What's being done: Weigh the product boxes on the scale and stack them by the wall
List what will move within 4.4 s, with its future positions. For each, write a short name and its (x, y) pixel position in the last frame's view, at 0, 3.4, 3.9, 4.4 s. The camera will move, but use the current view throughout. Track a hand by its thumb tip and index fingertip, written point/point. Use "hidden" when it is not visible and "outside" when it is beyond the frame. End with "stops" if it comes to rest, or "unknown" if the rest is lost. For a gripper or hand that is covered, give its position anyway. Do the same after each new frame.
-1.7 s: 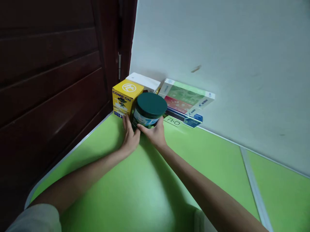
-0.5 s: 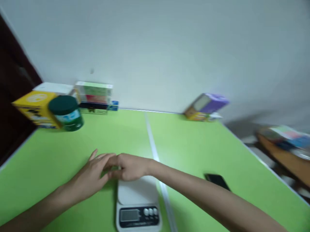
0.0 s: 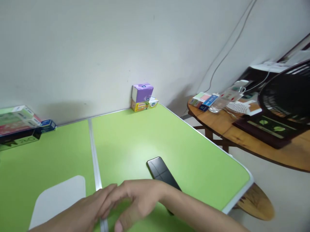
long black box: (19, 140) (25, 144) (31, 143) (28, 147)
left hand: (110, 227)/(122, 189) (33, 152)/(34, 138) (23, 147)/(32, 138) (28, 156)/(31, 145)

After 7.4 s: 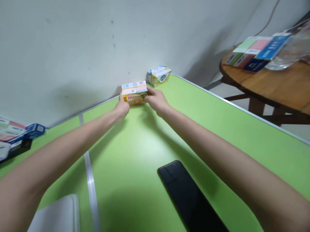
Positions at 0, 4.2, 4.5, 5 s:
orange and yellow box: (134, 93) outside outside hidden
left hand: (134, 105)/(127, 90) outside outside unknown
right hand: (144, 100)/(137, 90) outside outside unknown

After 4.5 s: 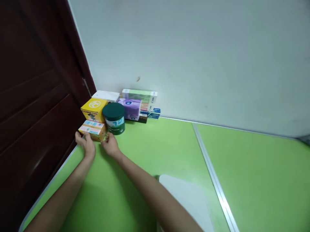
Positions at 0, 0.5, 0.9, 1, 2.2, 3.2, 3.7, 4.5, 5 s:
orange and yellow box: (93, 130) hidden hidden hidden hidden (91, 139) stops
yellow and white soap box: hidden outside outside outside outside (198, 220) (161, 193) (89, 127) (91, 126)
right hand: (102, 144)/(102, 136) outside unknown

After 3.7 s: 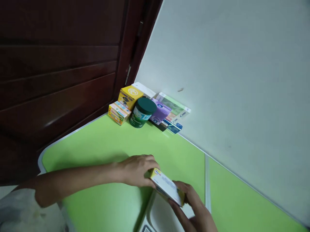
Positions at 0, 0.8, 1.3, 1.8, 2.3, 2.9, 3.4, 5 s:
yellow and white soap box: (167, 187) (121, 106) (123, 105) (121, 106) stops
blue and white soap box: outside outside outside outside outside outside outside (170, 192)
left hand: (154, 188)/(158, 172) (117, 111)/(114, 101) (117, 107)/(113, 98) (144, 177)/(152, 171) outside outside unknown

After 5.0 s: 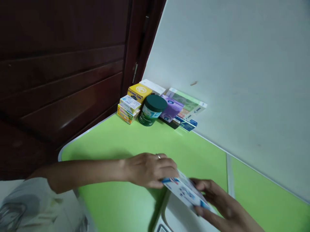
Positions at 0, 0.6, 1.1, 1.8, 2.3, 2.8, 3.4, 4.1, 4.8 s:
blue and white soap box: (186, 192) (131, 99) (133, 99) (133, 96) stops
white digital kitchen scale: (177, 218) (177, 218) (177, 218) (177, 218) (177, 218) outside outside outside outside
left hand: (164, 179)/(175, 175) (121, 100)/(127, 90) (122, 91)/(128, 95) (133, 133)/(139, 123) (171, 184)/(171, 170) unknown
right hand: (186, 190)/(185, 182) (133, 105)/(136, 99) (134, 110)/(139, 99) (150, 146)/(144, 137) outside/(230, 224) outside outside outside outside

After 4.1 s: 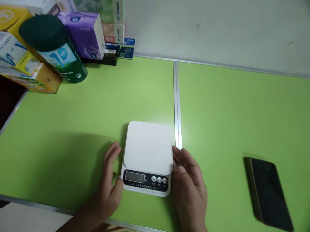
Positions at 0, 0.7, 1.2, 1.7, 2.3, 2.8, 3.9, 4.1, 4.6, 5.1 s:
blue and white soap box: (10, 50) (10, 50) (10, 50) (10, 50) (19, 78) (151, 152) (200, 158) (260, 138) outside (300, 68)
left hand: (119, 172)/(119, 149) (108, 164)/(114, 159) (114, 170)/(123, 168) (6, 97)/outside (2, 108)/outside (124, 179)/(126, 150) (180, 163)/(195, 142) (246, 142)/(271, 126) (301, 86)/outside (299, 73)/(303, 57)
right hand: (178, 165)/(181, 151) (175, 175)/(179, 166) unknown

